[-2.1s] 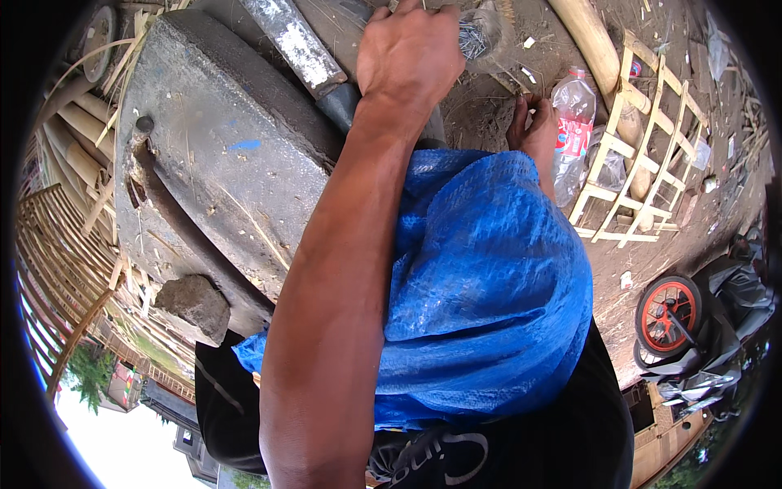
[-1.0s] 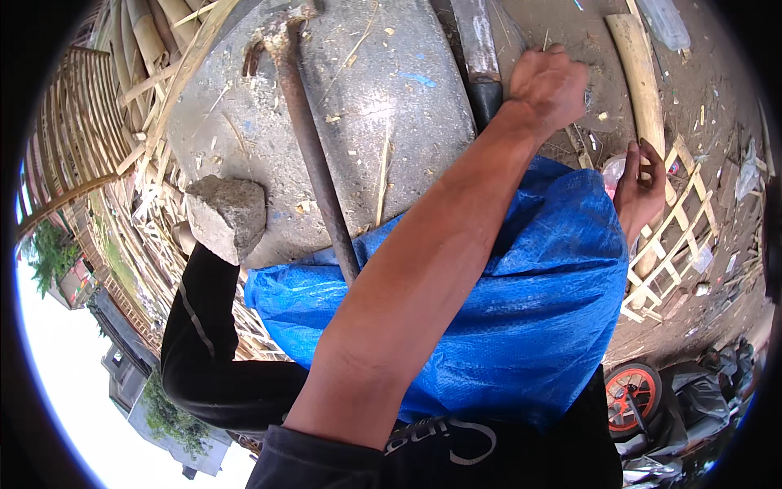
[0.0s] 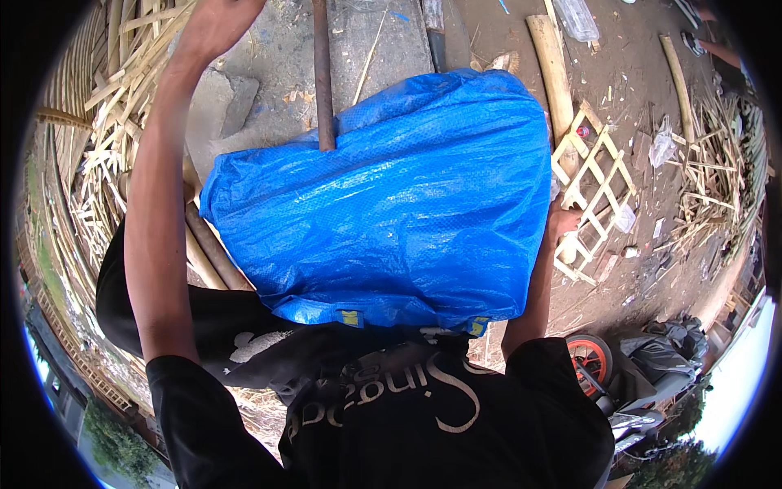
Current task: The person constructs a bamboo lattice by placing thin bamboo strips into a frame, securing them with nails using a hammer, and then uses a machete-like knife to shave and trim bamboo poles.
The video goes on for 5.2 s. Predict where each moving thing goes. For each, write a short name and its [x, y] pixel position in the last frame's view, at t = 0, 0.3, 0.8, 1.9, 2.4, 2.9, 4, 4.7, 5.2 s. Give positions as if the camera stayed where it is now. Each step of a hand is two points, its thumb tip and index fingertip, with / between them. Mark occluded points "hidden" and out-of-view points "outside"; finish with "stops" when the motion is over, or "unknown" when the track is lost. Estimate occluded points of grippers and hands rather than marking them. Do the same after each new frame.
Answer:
bamboo lattice frame: [593, 189] [585, 190] [625, 212] hidden hidden [53, 309] hidden hidden hidden
claw hammer: [323, 61] [323, 61] [323, 61] [323, 61] [323, 61] [323, 61] [338, 41] [338, 36] [296, 42]
left hand: outside [154, 101]/[155, 89] [120, 131]/[124, 112] unknown
right hand: [557, 189]/[568, 202] [534, 185]/[537, 191] [649, 219]/[640, 217] unknown

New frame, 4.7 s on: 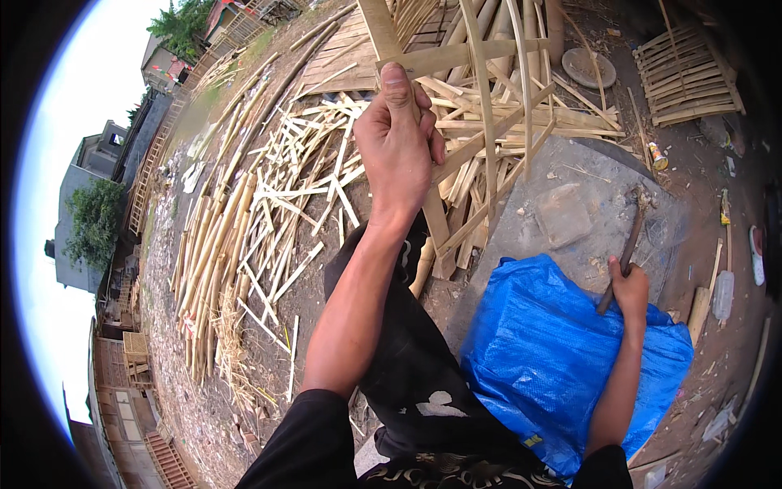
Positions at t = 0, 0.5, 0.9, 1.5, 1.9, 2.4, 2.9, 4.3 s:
bamboo lattice frame: [470, 104] [472, 80] [454, 52] [455, 84] [456, 125] [472, 70] [473, 76] [382, 143]
left hand: [390, 69]/[432, 108] [438, 79]/[460, 127] [456, 82]/[464, 132] [440, 83]/[463, 125] [353, 82]/[408, 112] [381, 65]/[417, 99] [381, 64]/[422, 95] [306, 220]/[356, 215]
right hand: [616, 258]/[622, 275] [498, 98]/[527, 99] [502, 87]/[521, 91] unknown

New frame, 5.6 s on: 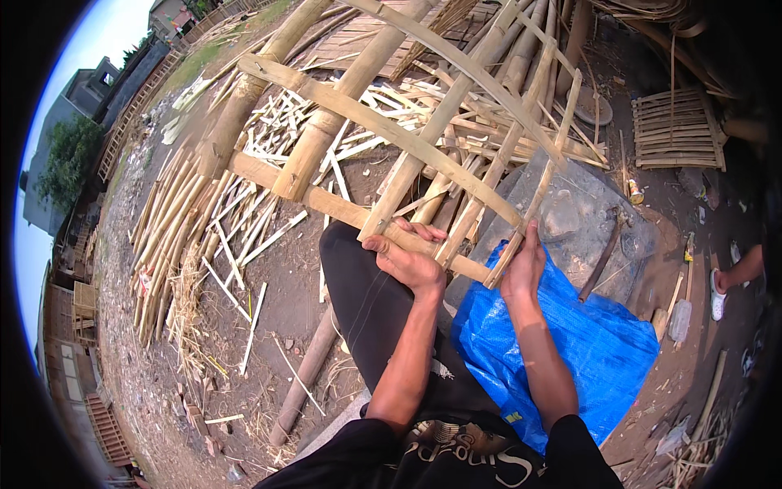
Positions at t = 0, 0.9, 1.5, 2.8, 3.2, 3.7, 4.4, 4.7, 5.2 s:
bamboo lattice frame: [409, 134] [462, 197] [466, 172] [453, 207] [451, 207] [473, 207] [482, 206] stops
narrow bamboo strip: hidden hidden hidden [467, 96] [459, 99] [526, 37] [603, 195] [614, 216] [539, 195]
left hand: [360, 246]/[408, 226] [380, 206]/[399, 224] [374, 147]/[385, 173] [362, 214]/[348, 226] [366, 212]/[349, 226] [369, 222]/[355, 227] [390, 199]/[372, 210] [387, 194]/[370, 207] [393, 194]/[375, 207]
right hand: [535, 221]/[517, 230] [498, 280]/[485, 284] [578, 171]/[591, 180] [475, 92]/[481, 89] [462, 104]/[467, 93] outside [665, 285]/[659, 277] [672, 339]/[666, 328] [581, 295]/[572, 295]

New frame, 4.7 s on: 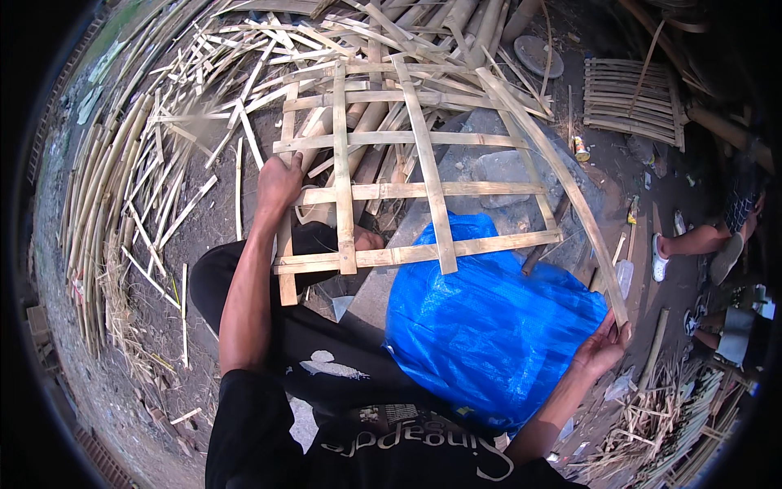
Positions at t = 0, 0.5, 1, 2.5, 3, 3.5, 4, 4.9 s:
bamboo lattice frame: [409, 165] [416, 164] [396, 168] [396, 175] [392, 175] [398, 171] [409, 163] [421, 153]
narrow bamboo strip: [568, 183] [485, 155] [566, 116] hidden hidden hidden hidden hidden
wide split bamboo slat: hidden hidden hidden [495, 83] [495, 83] [474, 55] [545, 39] [582, 88]
left hand: [301, 153]/[283, 170] [309, 154]/[288, 169] [289, 170]/[272, 170] [274, 182]/[261, 184] [285, 189]/[272, 188] [288, 187]/[268, 189] [303, 187]/[274, 184] [313, 180]/[310, 171]
right hand: [625, 319]/[618, 306] [531, 271]/[519, 267] [596, 240]/[585, 231] [519, 71]/[522, 70] [492, 84]/[492, 77] [503, 66]/[504, 63] [560, 24]/[565, 26] [604, 23]/[597, 22]

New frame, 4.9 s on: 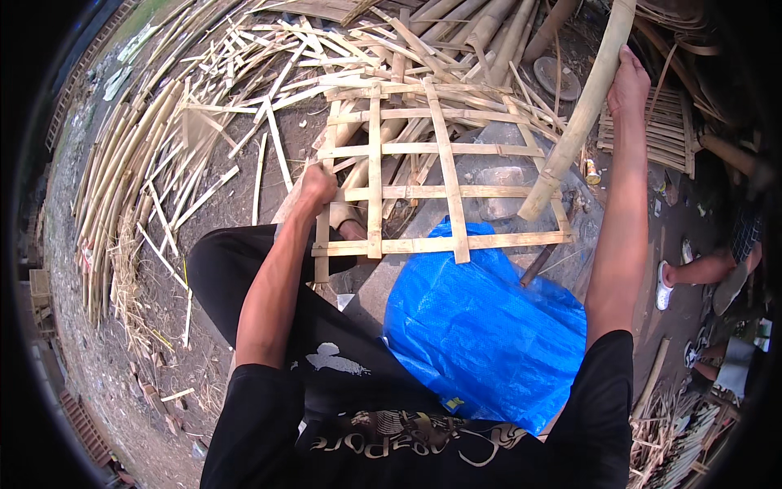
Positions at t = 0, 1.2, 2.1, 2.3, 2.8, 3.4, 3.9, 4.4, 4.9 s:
bamboo lattice frame: [434, 165] [406, 159] [438, 195] stops
wide split bamboo slat: [586, 110] [517, 153] [502, 186] [463, 167] [531, 142] [641, 217] [669, 182] [675, 192] [611, 136]
machete with dark handle: hidden hidden [613, 268] [613, 268] [581, 259] [609, 273] [624, 278] [620, 267] [614, 268]
left hand: [330, 181]/[328, 172] [298, 162]/[290, 151] [482, 98]/[491, 128] [438, 87]/[464, 108] [439, 21]/[509, 61] [613, 67]/[607, 120] [652, 130]/[630, 150] [660, 152]/[632, 155] [596, 97]/[564, 99]
right hand: [612, 47]/[606, 46] [530, 162]/[513, 147] [579, 251]/[570, 255] [574, 275]/[573, 280] [558, 269]/[559, 274] [602, 253]/[586, 260] [607, 256]/[594, 260] stops

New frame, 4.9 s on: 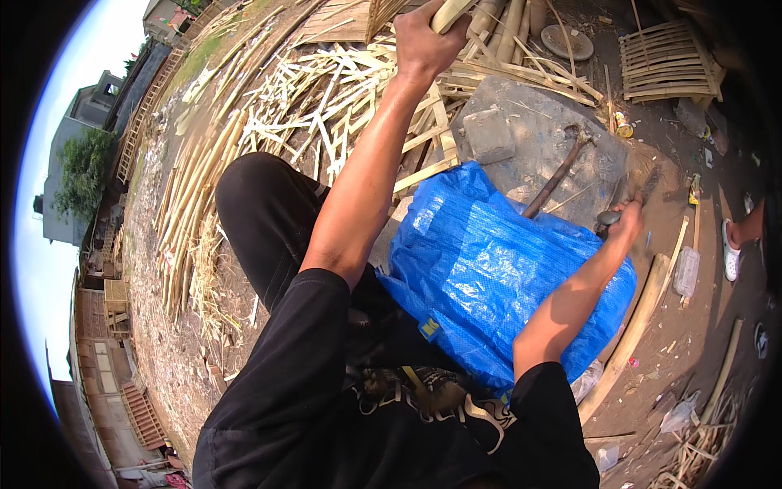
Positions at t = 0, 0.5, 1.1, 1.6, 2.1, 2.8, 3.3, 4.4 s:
wide split bamboo slat: [450, 15] [463, 61] [427, 44] [430, 77] [439, 86] [431, 89] [436, 88] [372, 54]
machete with dark handle: [639, 198] [637, 191] [666, 177] [419, 83] [429, 117] [453, 102] [448, 92] [465, 115]
left hand: [468, 4]/[453, 20] outside outside outside outside outside outside/[384, 5] [334, 1]/[347, 27]
right hand: [640, 194]/[628, 199] [636, 191]/[626, 197] [655, 184]/[640, 196] [508, 128]/[497, 163] [482, 152]/[480, 184] [522, 136]/[500, 174] [521, 125]/[493, 164] [483, 167]/[476, 195]

